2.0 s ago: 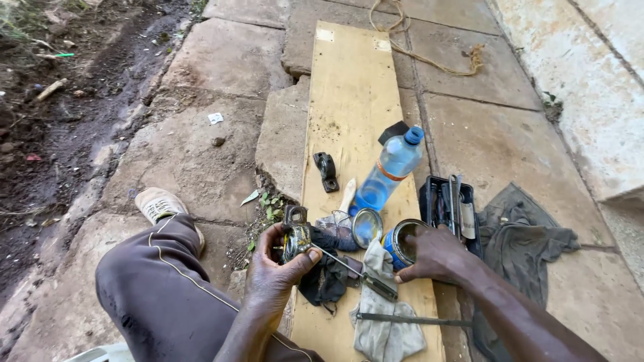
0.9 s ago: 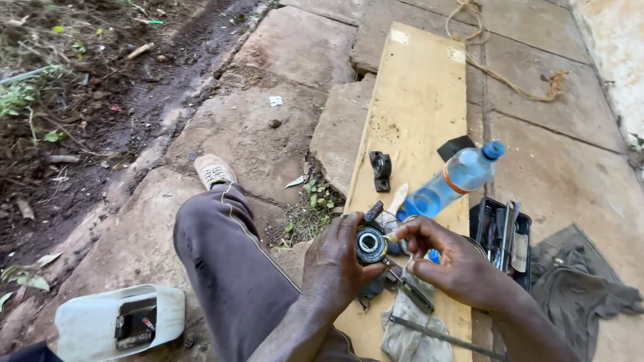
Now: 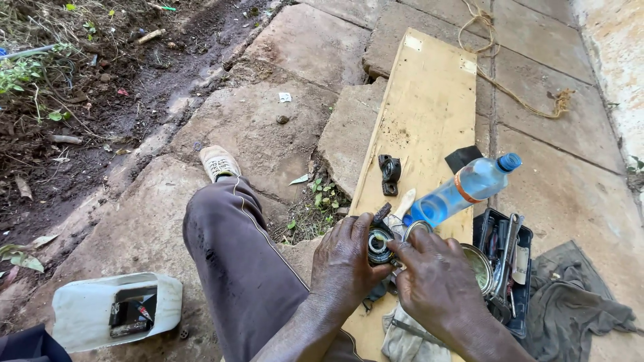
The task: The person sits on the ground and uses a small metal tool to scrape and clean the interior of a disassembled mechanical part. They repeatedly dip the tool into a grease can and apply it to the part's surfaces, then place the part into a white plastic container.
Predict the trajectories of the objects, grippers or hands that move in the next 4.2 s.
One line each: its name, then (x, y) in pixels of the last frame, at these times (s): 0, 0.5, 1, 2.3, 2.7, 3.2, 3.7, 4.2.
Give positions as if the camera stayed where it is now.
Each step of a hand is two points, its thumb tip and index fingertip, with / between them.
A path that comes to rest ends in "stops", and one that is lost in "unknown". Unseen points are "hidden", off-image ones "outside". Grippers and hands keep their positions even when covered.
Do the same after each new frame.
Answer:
dark metal pillow block bearing: (379, 244) (378, 247) (379, 244) (374, 243) (372, 241) (376, 244) (372, 229) (366, 231)
left hand: (390, 272)/(371, 214) (377, 260)/(365, 198) (391, 273)/(364, 195) (391, 268)/(355, 193) (388, 265)/(356, 194) (387, 264)/(360, 195) (370, 223)/(370, 214) (338, 209)/(375, 216)
right hand: (406, 269)/(395, 239) (388, 270)/(377, 233) (418, 261)/(400, 239) (410, 267)/(390, 241) (402, 269)/(381, 249) (402, 253)/(382, 252) (417, 253)/(410, 214) (401, 261)/(392, 229)

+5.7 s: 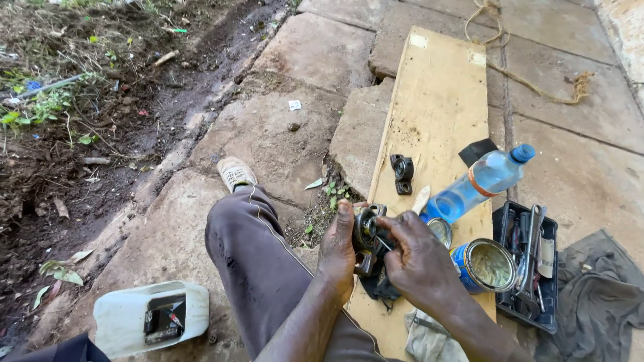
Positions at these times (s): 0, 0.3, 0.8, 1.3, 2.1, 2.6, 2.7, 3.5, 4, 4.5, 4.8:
dark metal pillow block bearing: (366, 233) (366, 235) (371, 239) (364, 240) (368, 240) (365, 238) (371, 241) (366, 236) (361, 229) (354, 229) (358, 233)
left hand: (341, 207)/(369, 206) (335, 204)/(370, 210) (337, 207)/(378, 217) (337, 205)/(375, 221) (339, 206)/(371, 220) (342, 204)/(369, 215) (356, 208)/(376, 217) (346, 204)/(371, 213) (331, 205)/(361, 205) (326, 204)/(358, 205) (327, 199)/(359, 204)
right hand: (398, 252)/(381, 220) (412, 250)/(381, 218) (410, 237)/(382, 206) (414, 232)/(375, 225) (412, 240)/(374, 220) (409, 244)/(362, 236) (416, 244)/(369, 241) (392, 236)/(365, 234) (385, 267)/(357, 233) (484, 271)/(481, 237) (470, 292)/(470, 268)

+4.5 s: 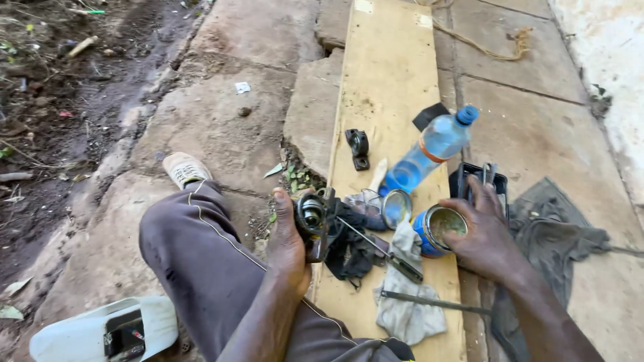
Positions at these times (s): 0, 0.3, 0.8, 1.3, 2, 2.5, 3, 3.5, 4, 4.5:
dark metal pillow block bearing: (313, 218) (317, 222) (320, 221) (320, 219) (325, 223) (322, 224) (324, 223) (318, 222) (329, 225) (318, 222)
left hand: (277, 198)/(316, 193) (279, 191)/(317, 192) (281, 190)/(318, 192) (279, 198)/(324, 195) (289, 201)/(328, 195) (286, 203)/(325, 197) (287, 202)/(324, 196) (277, 203)/(320, 195) (297, 203)/(333, 198) (282, 202)/(324, 196)
right hand: (447, 240)/(442, 206) (438, 260)/(436, 237) (437, 255)/(446, 244) (373, 258)/(352, 223) (369, 243)/(329, 219) (362, 238)/(324, 218) (359, 240)/(326, 219) (354, 239)/(321, 221) (361, 234)/(333, 227) (349, 232)/(317, 219)

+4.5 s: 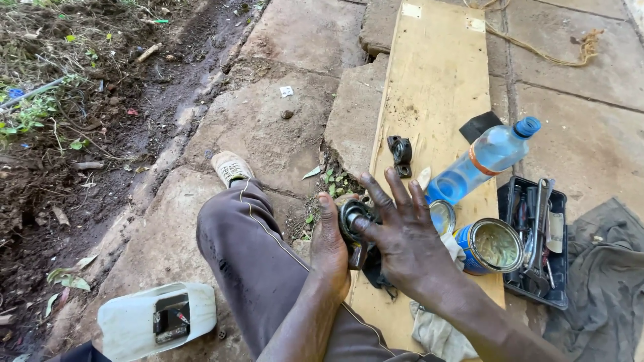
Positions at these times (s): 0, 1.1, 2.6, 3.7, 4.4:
right hand: (383, 237)/(352, 222) (388, 250)/(353, 224) (388, 249)/(360, 228) (385, 258)/(354, 222) (390, 256)/(359, 219)

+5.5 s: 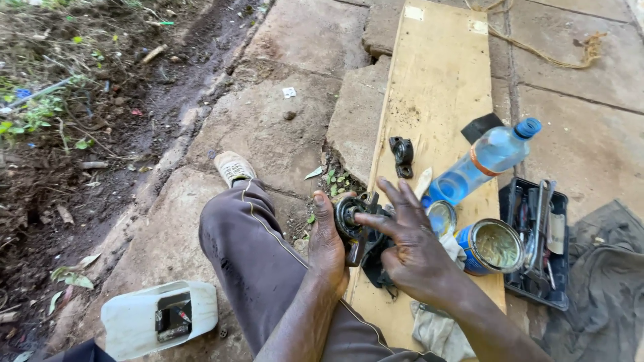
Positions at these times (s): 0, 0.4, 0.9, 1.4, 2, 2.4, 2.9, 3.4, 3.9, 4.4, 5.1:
dark metal pillow block bearing: (352, 222) (359, 229) (357, 225) (357, 229) (354, 230) (349, 228) (351, 228) (348, 226) (351, 222) (348, 209) (349, 224)
left hand: (315, 201)/(355, 197) (325, 202)/(364, 203) (316, 202)/(362, 203) (315, 205)/(360, 206) (313, 207)/(360, 204) (307, 207)/(354, 205) (311, 204)/(357, 202) (309, 207)/(346, 199) (314, 206)/(350, 194) (332, 209)/(343, 188) (305, 205)/(351, 196)
right hand: (397, 256)/(358, 222) (387, 241)/(361, 227) (414, 234)/(380, 219) (400, 250)/(357, 214) (409, 248)/(369, 218) (394, 263)/(362, 241) (396, 245)/(361, 211) (375, 271)/(352, 236) (386, 264)/(361, 231) (377, 268)/(350, 229) (390, 242)/(364, 214)

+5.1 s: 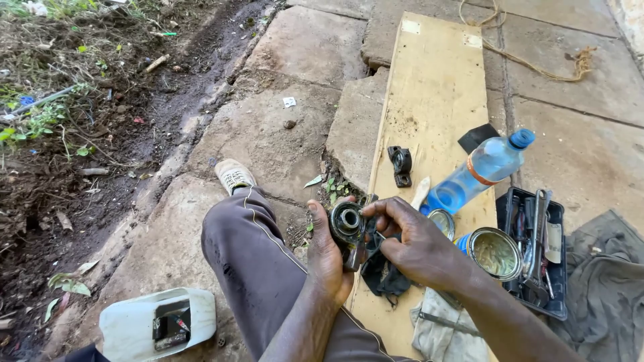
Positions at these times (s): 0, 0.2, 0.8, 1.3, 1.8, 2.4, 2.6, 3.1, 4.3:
dark metal pillow block bearing: (350, 225) (353, 225) (345, 225) (342, 228) (345, 223) (344, 226) (337, 228) (340, 229) (353, 230)
left hand: (307, 205)/(352, 197) (321, 209)/(351, 196) (305, 209)/(348, 202) (310, 210)/(347, 211) (306, 207)/(347, 208) (304, 208)/(344, 209) (297, 210)/(340, 208) (299, 209)/(340, 206) (320, 206)/(357, 210)
right hand: (391, 243)/(365, 216) (381, 230)/(367, 215) (384, 244)/(360, 209) (358, 236)/(342, 210) (389, 242)/(362, 227) (389, 243)/(360, 223) (384, 258)/(342, 224) (404, 224)/(358, 211) (382, 246)/(357, 230)

